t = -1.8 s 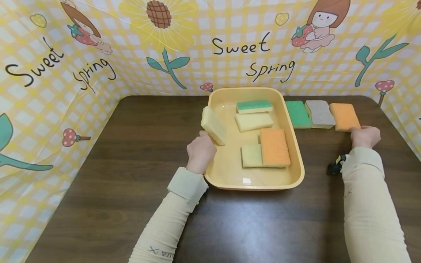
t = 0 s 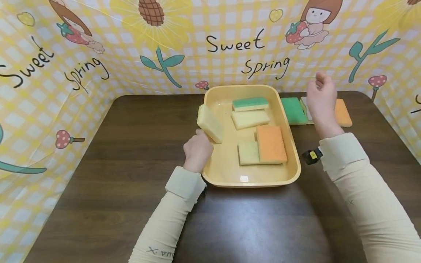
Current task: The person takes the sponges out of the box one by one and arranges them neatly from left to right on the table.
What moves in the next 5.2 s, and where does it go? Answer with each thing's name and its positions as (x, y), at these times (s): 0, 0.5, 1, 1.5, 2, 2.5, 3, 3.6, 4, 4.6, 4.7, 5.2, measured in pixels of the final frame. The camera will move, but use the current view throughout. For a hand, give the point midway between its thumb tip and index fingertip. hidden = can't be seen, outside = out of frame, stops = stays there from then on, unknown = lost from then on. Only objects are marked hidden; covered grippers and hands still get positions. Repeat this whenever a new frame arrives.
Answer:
bright yellow sponge: (210, 123) (210, 123) (210, 123) (210, 123) (207, 121) (207, 120) (206, 119) (211, 116) (218, 111) (227, 105) (227, 103) (230, 102)
right hand: (306, 76) (260, 84) (221, 110) (209, 130) (205, 134) (205, 132) (204, 131) (208, 128) (214, 124) (224, 112) (225, 111) (232, 109)

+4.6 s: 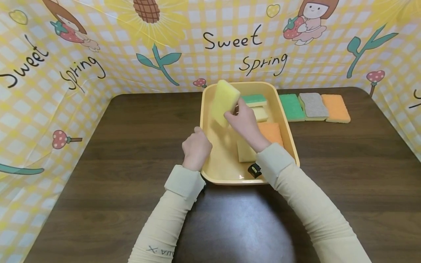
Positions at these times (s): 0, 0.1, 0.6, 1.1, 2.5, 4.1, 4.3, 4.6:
bright yellow sponge: (224, 102) (225, 101) (228, 100) (243, 98) (308, 109) (301, 138) stops
right hand: (222, 110) (223, 108) (229, 106) (245, 103) (308, 109) (303, 135) stops

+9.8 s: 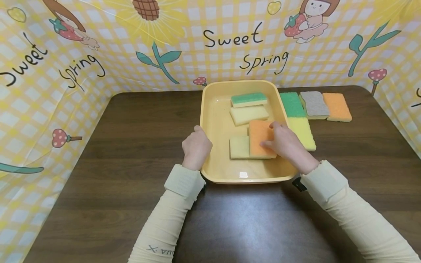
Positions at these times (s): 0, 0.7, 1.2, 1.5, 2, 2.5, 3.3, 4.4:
orange sponge: (262, 139) (260, 138) (260, 136) (258, 134) (258, 136) (262, 131) (294, 118) (330, 125)
right hand: (259, 135) (258, 134) (258, 134) (258, 131) (258, 130) (264, 127) (295, 114) (330, 122)

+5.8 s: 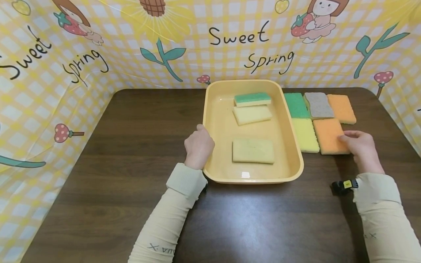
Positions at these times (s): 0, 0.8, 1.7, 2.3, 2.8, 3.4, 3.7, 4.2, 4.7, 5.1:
right hand: (331, 135) (327, 135) (328, 135) (334, 129) (323, 114) (284, 118) (265, 132) (255, 143) (257, 144) (257, 146)

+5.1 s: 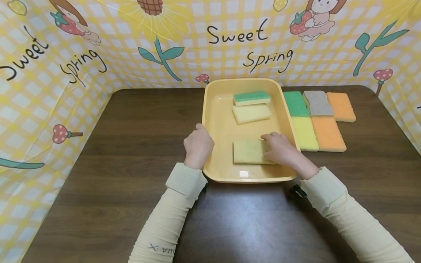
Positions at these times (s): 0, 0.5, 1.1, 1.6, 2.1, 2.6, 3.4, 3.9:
dull pale yellow sponge: (253, 152) (253, 153) (254, 154) (256, 157) (257, 157) (260, 160) (272, 138) (294, 127)
right hand: (256, 145) (256, 148) (258, 150) (259, 150) (260, 151) (263, 153) (279, 141) (300, 134)

